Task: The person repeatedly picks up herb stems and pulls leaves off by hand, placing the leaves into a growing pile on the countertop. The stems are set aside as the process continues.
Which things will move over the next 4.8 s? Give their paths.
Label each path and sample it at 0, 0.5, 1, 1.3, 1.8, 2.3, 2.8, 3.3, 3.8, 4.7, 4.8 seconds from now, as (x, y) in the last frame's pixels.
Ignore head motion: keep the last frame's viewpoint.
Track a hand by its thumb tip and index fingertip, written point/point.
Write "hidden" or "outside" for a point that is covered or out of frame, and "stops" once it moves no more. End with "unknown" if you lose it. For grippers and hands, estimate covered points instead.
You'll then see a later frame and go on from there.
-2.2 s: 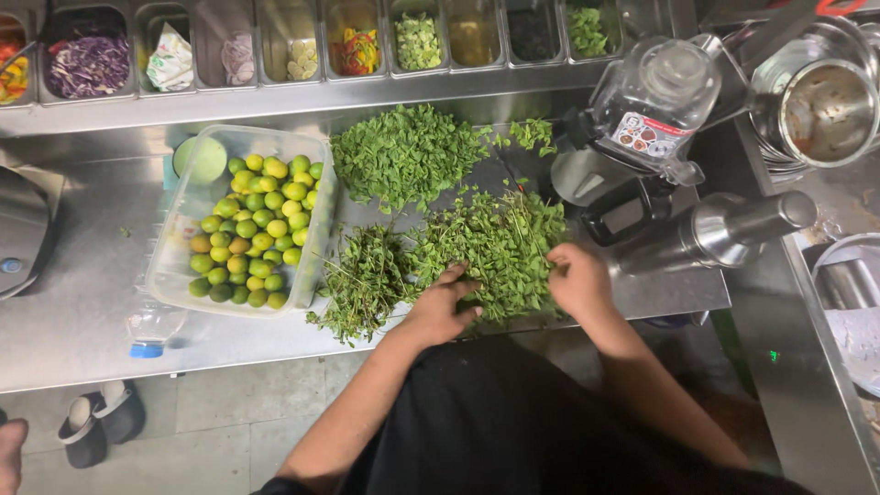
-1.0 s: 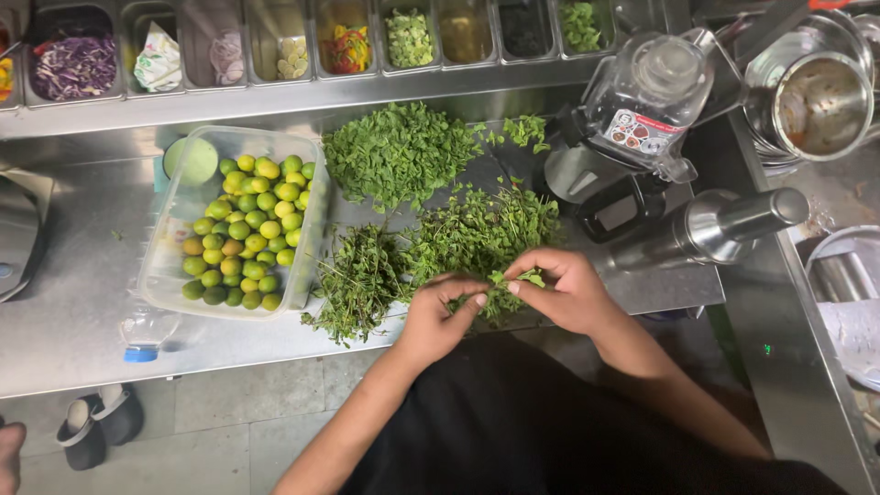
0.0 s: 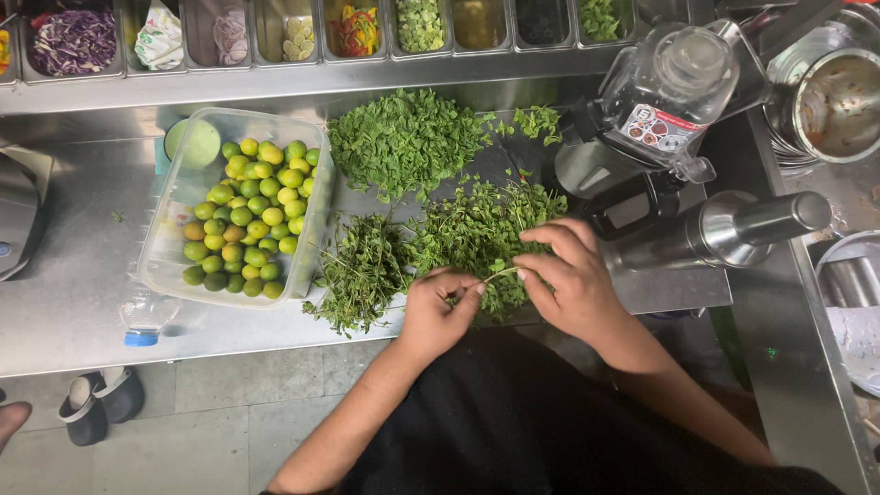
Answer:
thin herb sprig with a few leaves: (505, 271) (497, 268) (500, 243) (499, 244) (496, 254) (493, 274) (455, 271) (441, 265) (442, 288) (483, 271) (485, 275)
left hand: (480, 288)/(478, 290) (454, 282)/(456, 249) (433, 284)/(405, 231) (443, 293)/(410, 233) (446, 279)/(437, 251) (465, 285)/(462, 285) (432, 284)/(429, 284) (426, 286)/(424, 285) (433, 292)/(431, 296) (462, 300)/(466, 306) (468, 298)/(471, 307)
right hand: (522, 271)/(518, 260) (528, 268)/(527, 261) (544, 250)/(543, 246) (543, 252)/(542, 248) (537, 259)/(537, 256) (520, 270)/(520, 265) (512, 254)/(510, 248) (469, 248)/(461, 238) (445, 278)/(443, 276) (510, 240)/(498, 244) (504, 249)/(491, 257)

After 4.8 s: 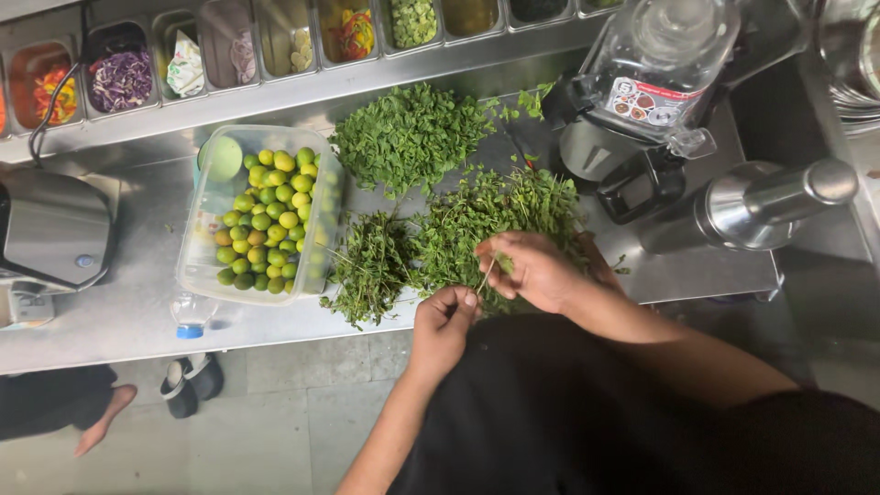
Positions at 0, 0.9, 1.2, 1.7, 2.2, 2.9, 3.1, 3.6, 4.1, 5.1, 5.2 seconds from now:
leafy green herb sprig: hidden hidden hidden hidden (532, 247) (499, 267) (500, 269) (507, 269) (509, 263) (483, 279) (485, 270)
left hand: (473, 296)/(478, 305) (504, 261)/(508, 245) (553, 228)/(557, 215) (564, 197)/(555, 194) (526, 243)/(529, 233) (428, 282)/(375, 221) (429, 274)/(406, 245) (365, 247)/(416, 217) (461, 265)/(441, 254) (468, 258)/(470, 252) (467, 256)/(467, 253)
right hand: (505, 245)/(492, 253) (624, 224)/(623, 245) (638, 234)/(641, 256) (628, 234)/(624, 257) (527, 263)/(531, 253) (480, 270)/(478, 263) (485, 270)/(485, 263) (498, 273)/(501, 267) (500, 269)/(511, 274) (488, 293)/(505, 296) (486, 294)/(507, 290)

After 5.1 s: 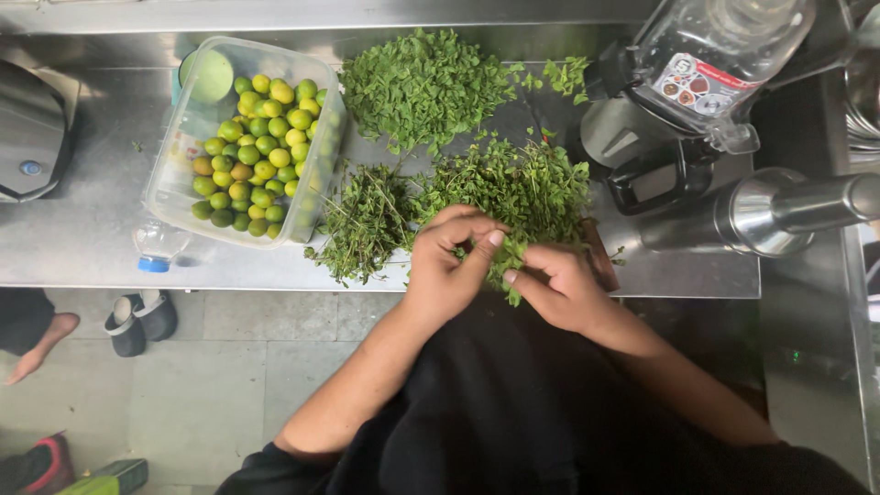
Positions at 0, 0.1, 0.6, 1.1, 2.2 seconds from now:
leafy green herb sprig: (507, 260) (508, 250) (513, 236) (535, 222) (557, 207)
left hand: (499, 236)/(501, 230) (494, 233)/(494, 230) (454, 212)/(456, 211) (490, 237)/(488, 235) (510, 246)/(513, 255)
right hand: (508, 275)/(524, 281) (503, 275)/(526, 274) (539, 229)/(535, 233) (516, 245)/(515, 226) (566, 232)/(554, 234)

